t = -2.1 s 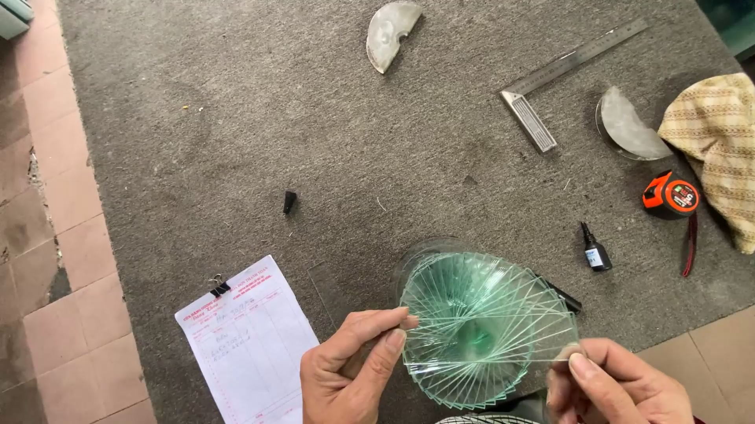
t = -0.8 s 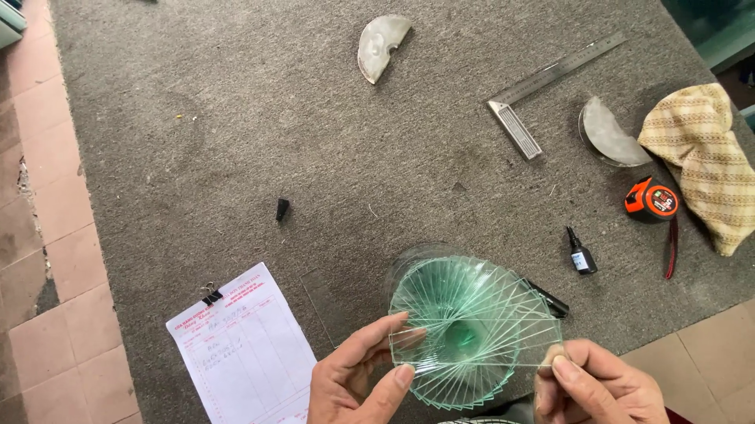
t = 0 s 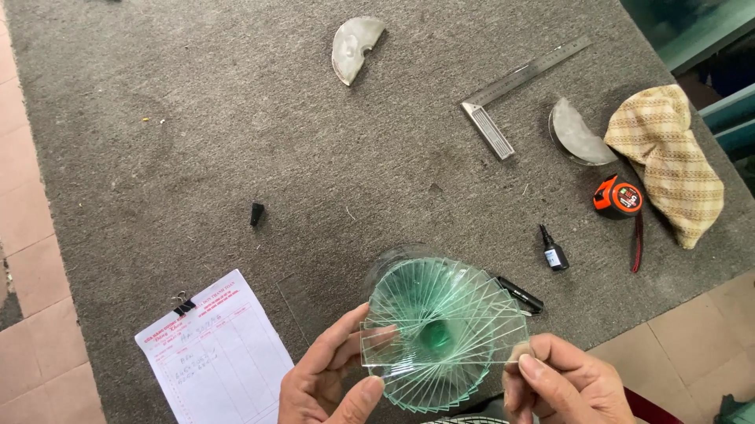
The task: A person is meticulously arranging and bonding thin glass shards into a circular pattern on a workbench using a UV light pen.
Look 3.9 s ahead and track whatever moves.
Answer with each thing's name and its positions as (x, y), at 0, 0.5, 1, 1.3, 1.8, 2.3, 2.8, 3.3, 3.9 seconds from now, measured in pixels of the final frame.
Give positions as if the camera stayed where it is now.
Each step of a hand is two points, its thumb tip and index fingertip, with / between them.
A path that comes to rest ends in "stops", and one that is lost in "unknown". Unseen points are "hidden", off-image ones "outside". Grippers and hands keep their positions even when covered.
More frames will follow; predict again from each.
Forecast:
left hand: (381, 377)/(363, 308) (364, 365)/(366, 313) (367, 369)/(367, 316) (366, 367)/(366, 316) (367, 366)/(365, 314) (368, 350)/(371, 314) stops
right hand: (522, 360)/(512, 377) (524, 361)/(515, 380) (528, 355)/(521, 367) (524, 357)/(513, 367) (523, 359)/(513, 372) (523, 360)/(515, 373) (526, 359)/(518, 369) (550, 369)/(529, 365) (512, 310)/(533, 284)

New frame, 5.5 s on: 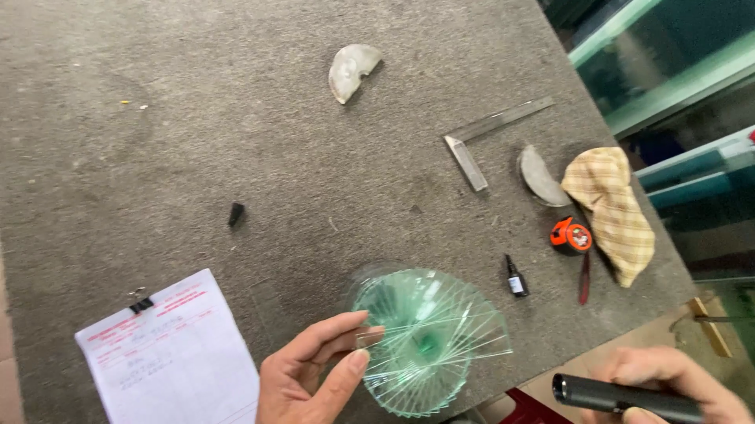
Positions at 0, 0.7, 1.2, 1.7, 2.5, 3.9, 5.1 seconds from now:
clear rectangular glass strip: (434, 340) (457, 326) (457, 326) (457, 326) (448, 342) (446, 349) (451, 351)
black UV light pen: (625, 399) outside outside (579, 377) (627, 386) (597, 393) (571, 391)
left hand: (363, 355)/(363, 317) (274, 358)/(293, 335) outside (291, 397)/(288, 356) (372, 356)/(384, 336) (370, 345)/(380, 317) (371, 343)/(385, 317)

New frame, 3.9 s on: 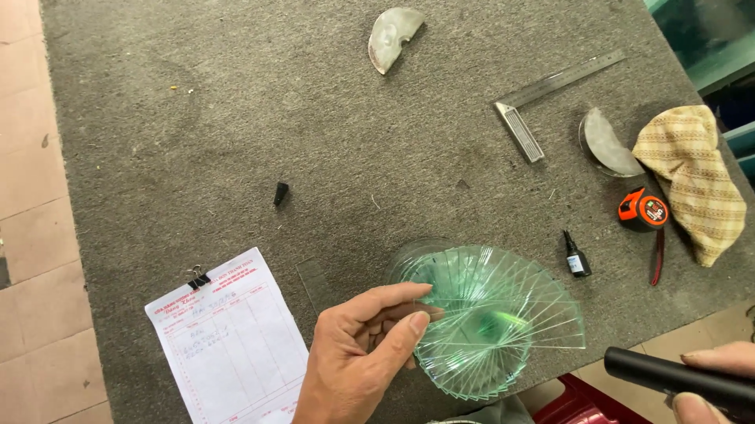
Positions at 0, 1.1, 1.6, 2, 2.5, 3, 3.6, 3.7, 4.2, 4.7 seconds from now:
black UV light pen: (687, 379) (664, 378) (669, 376) (673, 373) (678, 370) (724, 370) (647, 383) (640, 382) (666, 369) (702, 361)
right hand: (679, 383)/(686, 359) (631, 375)/(641, 350) unknown

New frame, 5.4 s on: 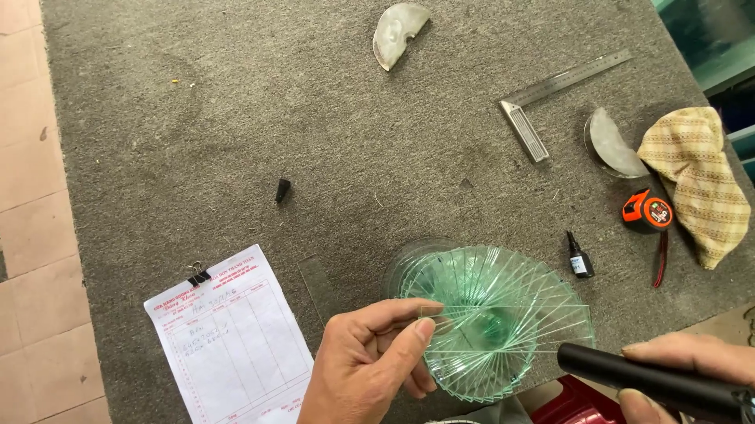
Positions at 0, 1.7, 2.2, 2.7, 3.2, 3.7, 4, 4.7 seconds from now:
clear rectangular glass strip: (507, 329) hidden hidden (465, 312) (491, 320) stops
black UV light pen: (657, 379) hidden hidden (545, 323) (746, 338) (727, 350) (691, 349) (619, 368)

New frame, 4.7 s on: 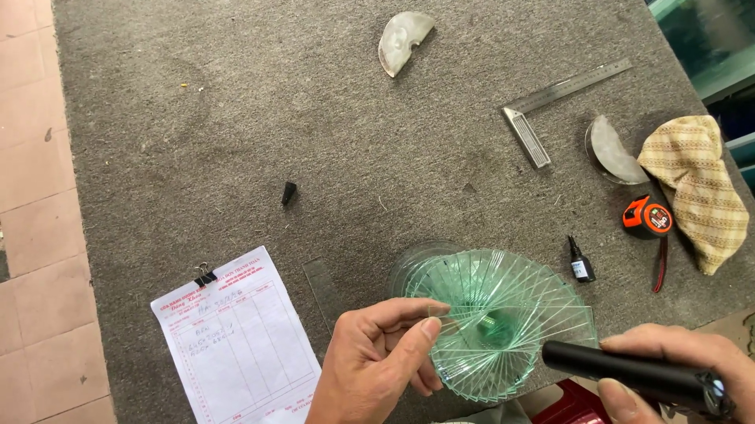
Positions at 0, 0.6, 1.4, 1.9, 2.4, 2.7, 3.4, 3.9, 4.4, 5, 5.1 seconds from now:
black UV light pen: (634, 372) (670, 356) outside (660, 348) (646, 344) stops
left hand: (437, 323)/(452, 315) (438, 328)/(451, 312) (436, 328)/(451, 310) (434, 326)/(444, 310) (432, 327)/(442, 311) (433, 328)/(446, 311) (433, 328)/(447, 313) (439, 334)/(446, 312) (436, 333)/(443, 313) (421, 320)/(446, 312) (426, 324)/(447, 315)
right hand: (605, 374)/(618, 342) (635, 361)/(647, 328) outside (605, 324)/(592, 334) (581, 332)/(585, 335) stops

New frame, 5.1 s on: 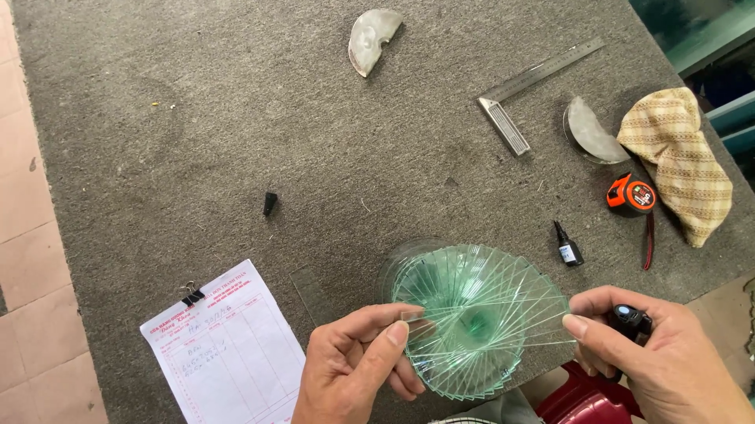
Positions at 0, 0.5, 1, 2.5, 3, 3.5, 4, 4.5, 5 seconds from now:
black UV light pen: (628, 325) (628, 325) (625, 325) (626, 324) (626, 323) (626, 323) (712, 381) (612, 357) (611, 359)
left hand: (403, 327)/(426, 315) (401, 325)/(425, 315) (411, 339)/(425, 310) (409, 331)/(425, 313) (417, 334)/(425, 315) (422, 335)/(425, 316) stops
right hand: (566, 321)/(568, 319) (566, 320)/(567, 319) (564, 320)/(566, 319) (571, 332)/(566, 314) (570, 332)/(565, 314) (571, 330)/(565, 315) (685, 328)/(679, 354) (607, 387)/(589, 328) (609, 392)/(589, 327)

